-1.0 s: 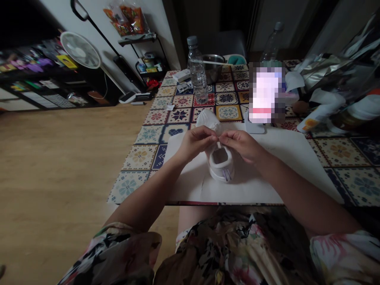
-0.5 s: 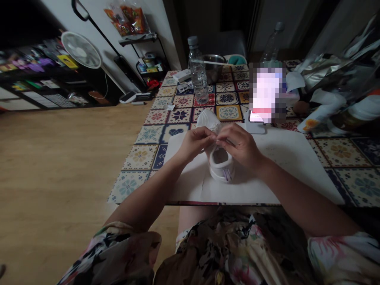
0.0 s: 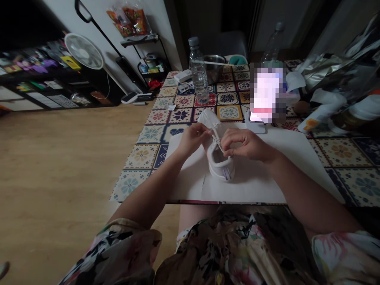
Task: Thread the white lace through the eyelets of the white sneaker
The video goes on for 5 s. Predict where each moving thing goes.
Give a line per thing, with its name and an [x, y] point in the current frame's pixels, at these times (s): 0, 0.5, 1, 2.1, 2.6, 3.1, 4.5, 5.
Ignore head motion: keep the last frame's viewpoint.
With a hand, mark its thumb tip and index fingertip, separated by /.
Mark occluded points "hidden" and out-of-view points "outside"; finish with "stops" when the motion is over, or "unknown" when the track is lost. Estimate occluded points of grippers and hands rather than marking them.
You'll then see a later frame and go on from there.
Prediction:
left hand: [214, 132]/[207, 136] [211, 129]/[208, 131] [218, 149]/[215, 144] [218, 149]/[215, 144] [219, 149]/[214, 146] [220, 148]/[214, 147] [223, 148]/[218, 147] [220, 140]/[217, 140]
right hand: [221, 156]/[226, 156] [223, 136]/[225, 137] [251, 132]/[246, 144] [227, 137]/[230, 144] [224, 149]/[222, 145] [221, 148]/[220, 147] [230, 129]/[232, 138] [221, 144]/[221, 144]

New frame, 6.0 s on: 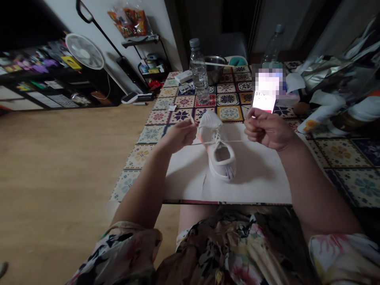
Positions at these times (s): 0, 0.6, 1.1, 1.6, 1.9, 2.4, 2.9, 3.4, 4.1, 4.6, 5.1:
left hand: [200, 125]/[193, 129] [207, 148]/[202, 152] [204, 142]/[203, 144] [220, 141]/[218, 132] [222, 141]/[215, 138] [222, 141]/[217, 137] [223, 139]/[217, 140] [222, 138]/[215, 140] [212, 135]/[210, 135] [217, 150]/[216, 145] [218, 150]/[213, 147]
right hand: [248, 118]/[249, 122] [226, 146]/[232, 149] [235, 138]/[234, 140] [218, 138]/[221, 135] [218, 136]/[221, 137] [218, 140]/[217, 135] [219, 142]/[219, 142] [217, 143]/[219, 143] [223, 154]/[226, 154] [217, 144]/[219, 146] [226, 133]/[229, 127]

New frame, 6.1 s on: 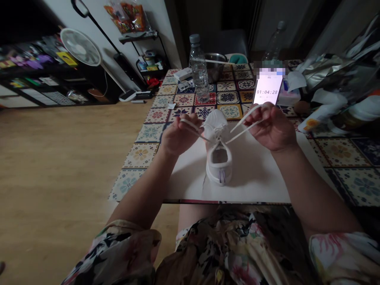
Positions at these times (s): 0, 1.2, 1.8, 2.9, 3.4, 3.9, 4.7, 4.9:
white shoelace: [221, 140] [221, 148] [224, 136] [217, 142] [218, 138] [217, 145] [221, 143] [218, 145]
white sneaker: [218, 149] [221, 156] stops
left hand: [182, 116]/[186, 131] [225, 145]/[221, 140] [225, 146]/[221, 145] [222, 138]/[218, 138] [189, 112]/[189, 118] [204, 139]/[200, 141] [204, 143]/[203, 147] [210, 142]/[208, 144]
right hand: [274, 109]/[267, 121] [220, 141]/[222, 146] [223, 133]/[228, 136] [222, 140]/[218, 145] [259, 110]/[257, 116] [229, 143]/[234, 147] [237, 144]/[238, 145] [234, 137]/[230, 140]

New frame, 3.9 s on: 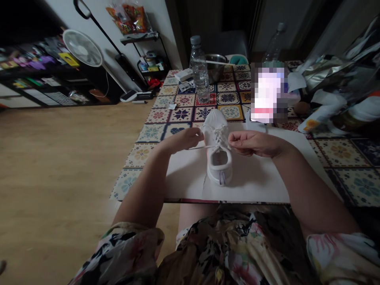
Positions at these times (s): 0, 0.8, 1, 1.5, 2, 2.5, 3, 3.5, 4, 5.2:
left hand: [204, 140]/[200, 142] [204, 143]/[203, 147] [211, 142]/[208, 144] [219, 146]/[217, 142] [225, 145]/[217, 141] [223, 147]/[216, 142] [222, 146]/[216, 141] [223, 143]/[219, 143] [222, 142]/[218, 146] [219, 138]/[216, 140]
right hand: [229, 143]/[234, 147] [237, 144]/[238, 145] [234, 137]/[230, 140] [221, 139]/[222, 137] [219, 140]/[223, 143] [219, 142]/[224, 135] [224, 144]/[221, 142] [221, 149]/[224, 148] [223, 145]/[221, 141] [221, 159]/[224, 157]

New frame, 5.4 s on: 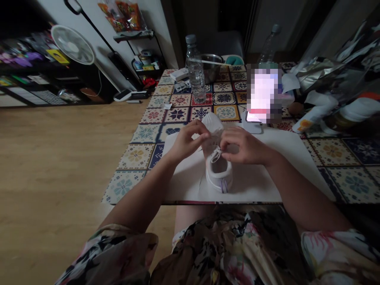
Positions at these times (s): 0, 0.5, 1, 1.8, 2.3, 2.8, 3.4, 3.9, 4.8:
white shoelace: [216, 152] [221, 147] [218, 152] [215, 143] [217, 149] [215, 149] [217, 143] [214, 147] [210, 140]
left hand: [213, 137]/[210, 140] [219, 158]/[216, 153] [217, 157]/[215, 153] [201, 144]/[197, 148] [166, 111]/[173, 128] [209, 147]/[204, 146] [219, 144]/[213, 142] [218, 146]/[214, 144] [215, 135]/[209, 137]
right hand: [220, 153]/[224, 153] [238, 133]/[236, 148] [225, 155]/[225, 154] [230, 144]/[232, 148] [264, 101]/[259, 114] [223, 131]/[225, 135] [218, 140]/[219, 143] [221, 135]/[225, 136] [218, 147]/[212, 147]

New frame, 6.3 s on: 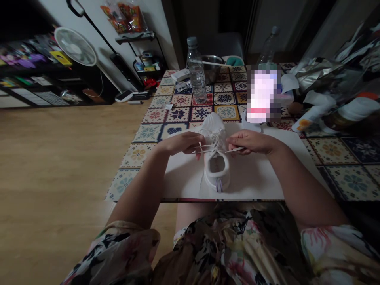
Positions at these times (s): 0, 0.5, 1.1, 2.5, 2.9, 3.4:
left hand: [207, 139]/[203, 150] [203, 150]/[201, 154] [210, 141]/[208, 144] [220, 150]/[213, 144] [219, 148]/[215, 141] [220, 143]/[216, 142]
right hand: [224, 142]/[235, 152] [233, 151]/[235, 157] [235, 138]/[231, 141] [218, 138]/[222, 138] [216, 147]/[218, 141] [218, 152]/[216, 147]

